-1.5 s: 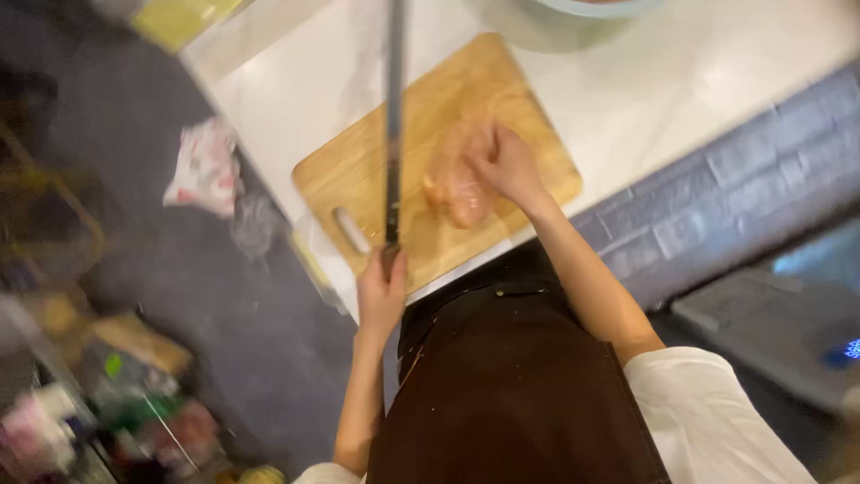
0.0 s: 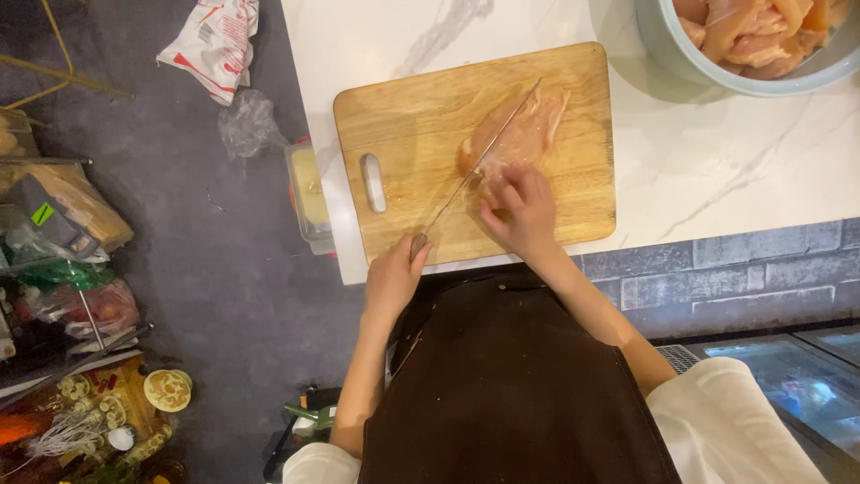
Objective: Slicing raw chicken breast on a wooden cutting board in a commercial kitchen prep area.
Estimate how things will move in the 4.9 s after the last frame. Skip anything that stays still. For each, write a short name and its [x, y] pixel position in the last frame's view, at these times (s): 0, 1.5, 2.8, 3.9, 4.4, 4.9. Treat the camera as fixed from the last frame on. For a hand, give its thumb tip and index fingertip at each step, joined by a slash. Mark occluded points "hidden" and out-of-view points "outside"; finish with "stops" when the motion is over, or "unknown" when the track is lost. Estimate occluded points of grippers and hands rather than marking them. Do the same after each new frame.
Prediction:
long slicing knife: [473, 172] [409, 152] [428, 149] [450, 115] [444, 164] [449, 193]
raw chicken breast: [513, 138] [520, 168] [484, 149] [478, 150] [484, 143] [488, 153]
left hand: [429, 246]/[416, 244] [396, 255]/[388, 249] [418, 238]/[419, 237] [437, 190]/[430, 192] [423, 249]/[418, 243] [423, 273]/[416, 260]
right hand: [484, 201]/[494, 181] [489, 169]/[496, 151] [455, 150]/[456, 114] [465, 138]/[461, 106] [468, 135]/[470, 98] [476, 134]/[481, 97]

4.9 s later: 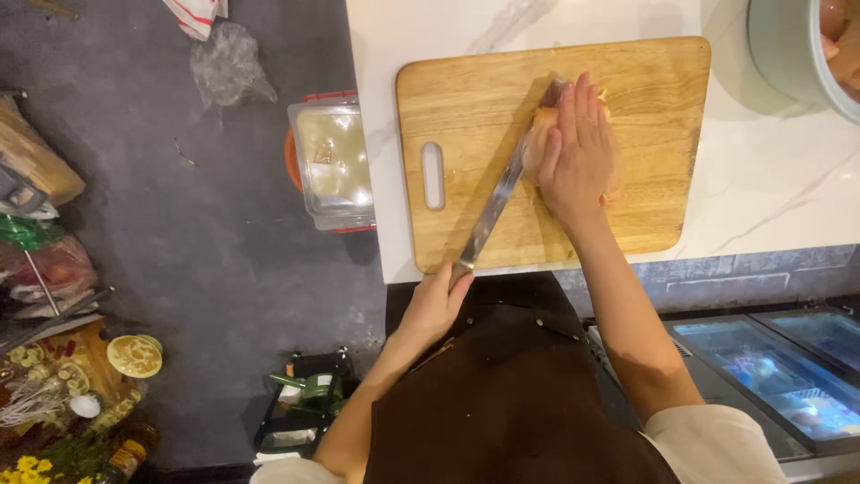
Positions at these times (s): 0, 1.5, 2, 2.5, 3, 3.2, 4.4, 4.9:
long slicing knife: [505, 186] [530, 184] [537, 142] [538, 152] [554, 190] [547, 153] [573, 172] [578, 191]
left hand: [470, 272]/[458, 255] [535, 268]/[526, 266] [548, 232]/[544, 241] [563, 241]/[543, 238] [587, 269]/[573, 271] [586, 238]/[572, 236] [628, 250]/[612, 250] [636, 276]/[614, 275]
right hand: [559, 127]/[572, 83] [563, 135]/[552, 97] [566, 134]/[549, 98] [564, 135]/[550, 94] [566, 133]/[555, 88] [569, 127]/[557, 80] [593, 132]/[577, 97] [597, 127]/[588, 89]

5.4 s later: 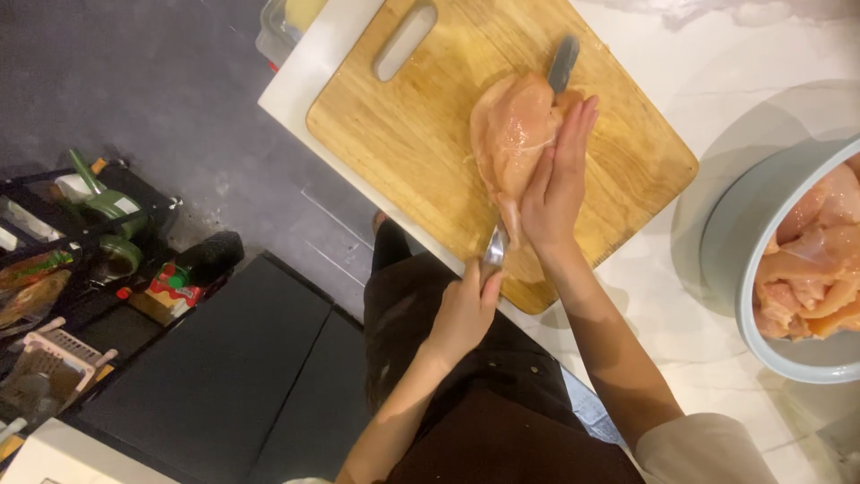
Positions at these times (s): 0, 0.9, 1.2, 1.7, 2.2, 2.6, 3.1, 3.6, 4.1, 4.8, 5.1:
long slicing knife: [520, 172] [504, 206] [525, 177] [514, 209] [507, 222] [516, 200] [519, 202] [524, 196] [477, 263] [309, 182] [343, 96]
raw chicken breast: [519, 138] [514, 146] [520, 138] [521, 137] [516, 143] [518, 134] [519, 136] [520, 133] [516, 132] [504, 152] [507, 145]
left hand: [499, 278]/[486, 269] [471, 304]/[465, 305] [498, 277]/[491, 267] [484, 307]/[473, 294] [482, 310]/[469, 295] [490, 303]/[480, 295] [492, 302]/[481, 293] [498, 293]/[485, 293] [412, 378]/[400, 371] [278, 327]/[287, 335] [280, 249]/[291, 260]
right hand: [551, 150]/[575, 106] [543, 150]/[577, 100] [548, 153]/[567, 105] [553, 148]/[586, 102] [547, 148]/[585, 103] [549, 138]/[588, 91] [546, 137]/[583, 91] [545, 132]/[582, 88] [547, 128]/[592, 83] [479, 141]/[524, 101] [491, 132]/[541, 80]

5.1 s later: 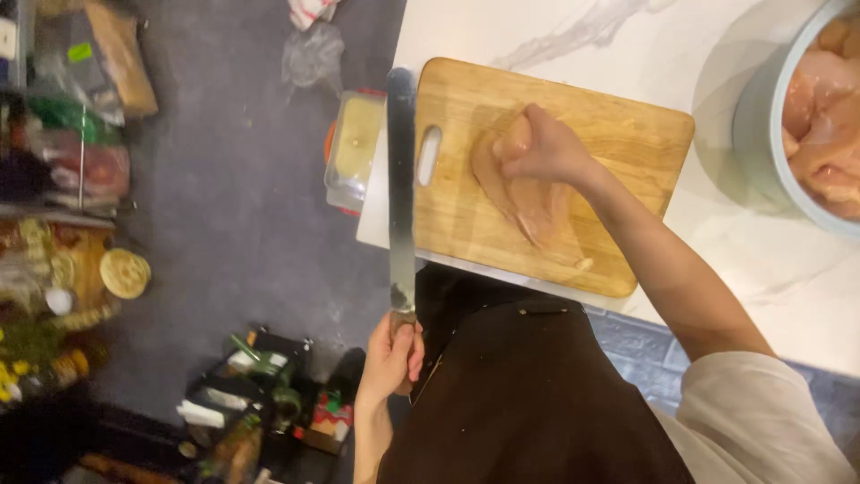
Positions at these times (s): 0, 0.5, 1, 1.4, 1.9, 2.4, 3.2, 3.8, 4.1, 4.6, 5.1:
long slicing knife: [402, 204] [389, 134] [402, 125] [447, 144] [492, 181] [502, 182] [498, 198] [521, 167] [527, 159] [502, 195] [523, 163]
raw chicken breast: [524, 175] [487, 153] [482, 157] [527, 182] [513, 173] [512, 159] stops
left hand: [409, 324]/[418, 329] [374, 262]/[384, 271] [376, 244]/[383, 254] [400, 245]/[398, 245] [448, 265]/[441, 250] [455, 260]/[449, 242] [452, 272]/[443, 254] [476, 244]/[463, 234] [480, 236]/[464, 228] [458, 268]/[443, 257] [471, 243]/[461, 236]
right hand: [508, 173]/[524, 120] [470, 149]/[515, 91] [501, 143]/[504, 110] [581, 202]/[608, 188] [526, 168]/[554, 141] [538, 144]/[551, 124] [544, 144]/[555, 145] stops

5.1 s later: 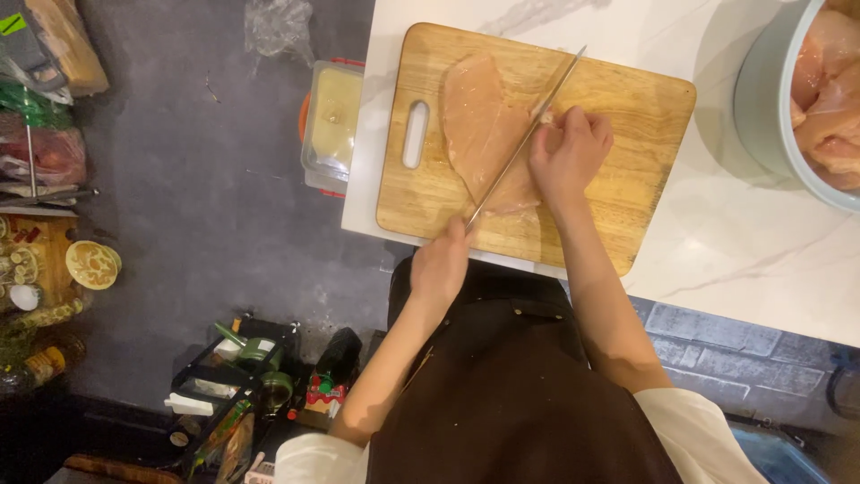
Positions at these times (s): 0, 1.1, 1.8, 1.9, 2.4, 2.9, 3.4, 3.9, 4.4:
long slicing knife: [520, 148] [487, 206] [437, 283] [444, 271] [451, 245] [471, 214] [504, 165] [470, 219] [494, 184]
left hand: [468, 235]/[457, 228] [446, 284]/[434, 275] [392, 372]/[379, 356] [404, 356]/[391, 341] [412, 326]/[401, 313] [437, 296]/[425, 283] [468, 251]/[453, 236] [439, 296]/[425, 283] [455, 266]/[439, 251]
right hand: [544, 128]/[557, 128] [545, 128]/[557, 131] [545, 127]/[553, 126] [546, 144]/[557, 118] [527, 185]/[530, 177] [576, 86]/[581, 72] [534, 123]/[543, 124] [538, 122]/[549, 129] [540, 127]/[549, 129]

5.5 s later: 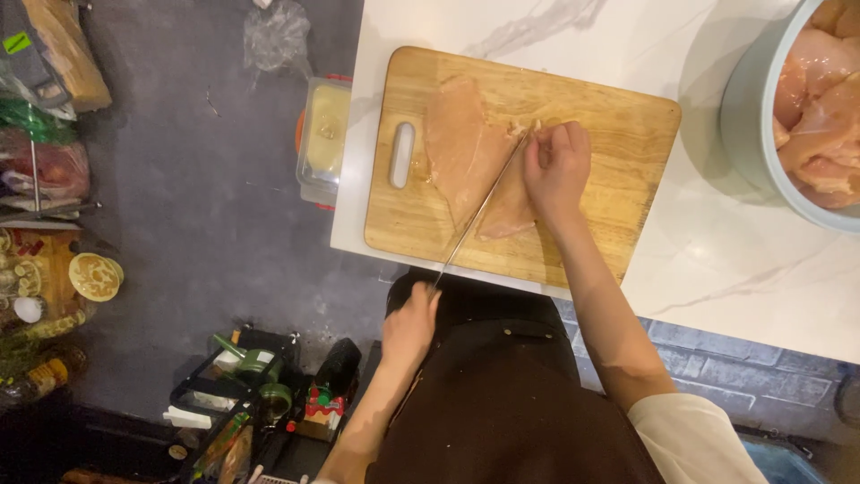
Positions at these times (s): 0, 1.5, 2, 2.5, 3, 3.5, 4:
long slicing knife: [476, 218] [583, 173] [532, 138] [492, 122] [513, 181] [502, 196] [554, 148]
raw chicken breast: [505, 168] [572, 167] [577, 153] stops
left hand: [437, 298]/[423, 294] [493, 242]/[491, 224] [459, 231]/[455, 217] [440, 234]/[432, 221] [458, 241]/[449, 223] [441, 258]/[431, 239] [482, 220]/[473, 203]
right hand: [535, 138]/[544, 142] [574, 204]/[589, 206] [563, 167]/[593, 157] [577, 162]/[590, 141] [572, 148]/[584, 142] [571, 150]/[578, 143] [571, 150]/[576, 145]

